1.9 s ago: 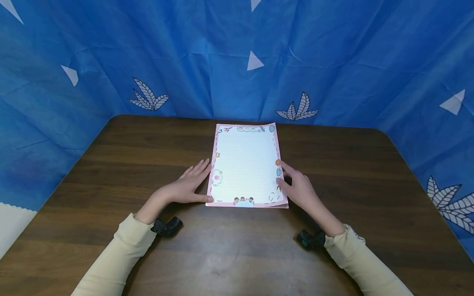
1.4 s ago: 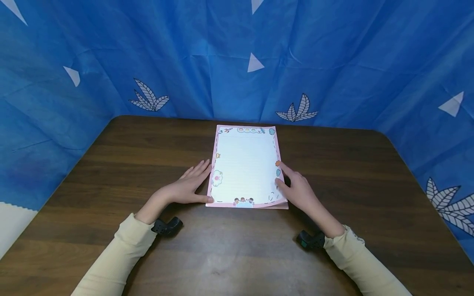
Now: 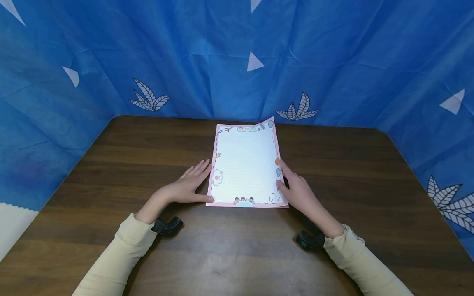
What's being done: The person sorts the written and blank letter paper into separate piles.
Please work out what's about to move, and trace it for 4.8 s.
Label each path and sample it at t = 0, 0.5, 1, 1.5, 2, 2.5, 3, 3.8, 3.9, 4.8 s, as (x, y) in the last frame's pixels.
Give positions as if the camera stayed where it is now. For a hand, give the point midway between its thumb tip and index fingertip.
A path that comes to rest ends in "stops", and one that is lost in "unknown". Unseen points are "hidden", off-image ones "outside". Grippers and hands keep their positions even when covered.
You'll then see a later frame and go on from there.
pink-bordered letter paper sheet: (247, 164) (246, 163) (247, 159) (246, 158) (247, 156) (246, 154) (246, 154) (263, 165) (267, 167) (309, 167)
right hand: (278, 172) (278, 170) (281, 166) (282, 166) (282, 165) (282, 164) (282, 164) (298, 168) (303, 169) (345, 174)

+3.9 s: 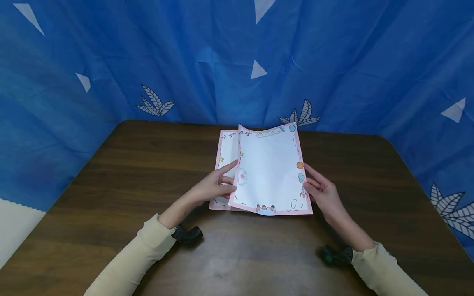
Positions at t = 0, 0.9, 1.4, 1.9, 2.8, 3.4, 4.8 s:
pink-bordered letter paper sheet: (270, 171) (310, 172) (322, 176) (327, 178) stops
left hand: (237, 175) (279, 175) (293, 180) (295, 184) (297, 189) stops
right hand: (305, 174) (347, 180) (360, 181) (366, 184) (371, 191) (371, 193) (371, 195)

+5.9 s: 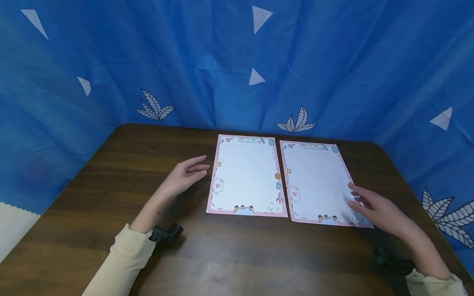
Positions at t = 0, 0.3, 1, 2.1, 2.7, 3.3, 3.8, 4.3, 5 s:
left hand: (205, 165) (204, 168) (208, 172) (215, 181) (214, 180) (215, 179) (212, 174) stops
right hand: (349, 196) (305, 184) (286, 178) (280, 185) (279, 185) (278, 185) (278, 185) (277, 185) (284, 181)

